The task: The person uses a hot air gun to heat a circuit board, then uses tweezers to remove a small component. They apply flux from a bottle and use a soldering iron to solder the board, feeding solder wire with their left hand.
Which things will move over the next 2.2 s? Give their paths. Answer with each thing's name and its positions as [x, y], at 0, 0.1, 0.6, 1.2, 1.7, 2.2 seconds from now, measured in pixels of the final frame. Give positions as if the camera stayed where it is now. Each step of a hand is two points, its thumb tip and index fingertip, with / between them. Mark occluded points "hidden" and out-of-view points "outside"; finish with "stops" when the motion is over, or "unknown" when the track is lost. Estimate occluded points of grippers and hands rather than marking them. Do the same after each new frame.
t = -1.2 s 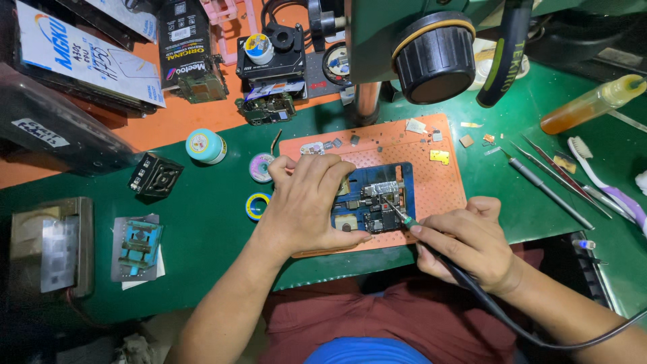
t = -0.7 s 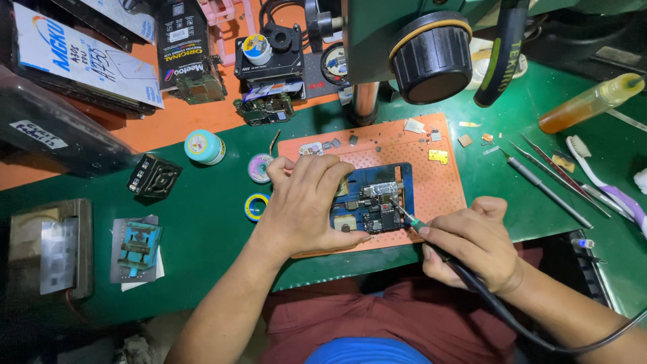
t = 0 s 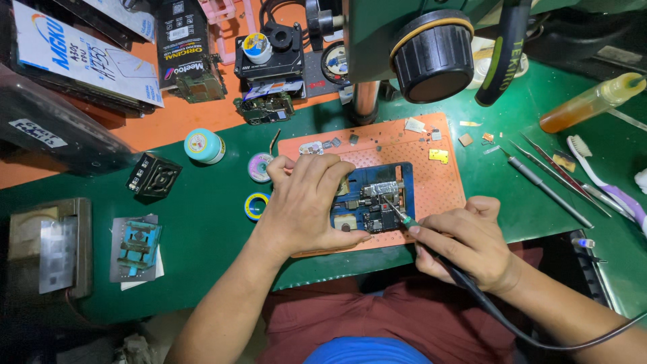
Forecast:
soldering iron with green and black handle: [441, 254] [441, 254] [441, 253] [440, 254] [460, 249] [459, 250]
blue holder with clamped circuit board: [362, 200] [362, 200] [361, 200] [362, 201] [367, 212] [363, 223]
left hand: [365, 234]/[350, 168] [364, 234]/[350, 169] [364, 235]/[350, 169] [365, 234]/[350, 168] [381, 249]/[344, 176] [323, 283]/[365, 171]
right hand: [414, 248]/[410, 234] [414, 248]/[410, 234] [413, 246]/[409, 232] [413, 246]/[409, 232] [432, 241]/[431, 220] [431, 236]/[433, 221]

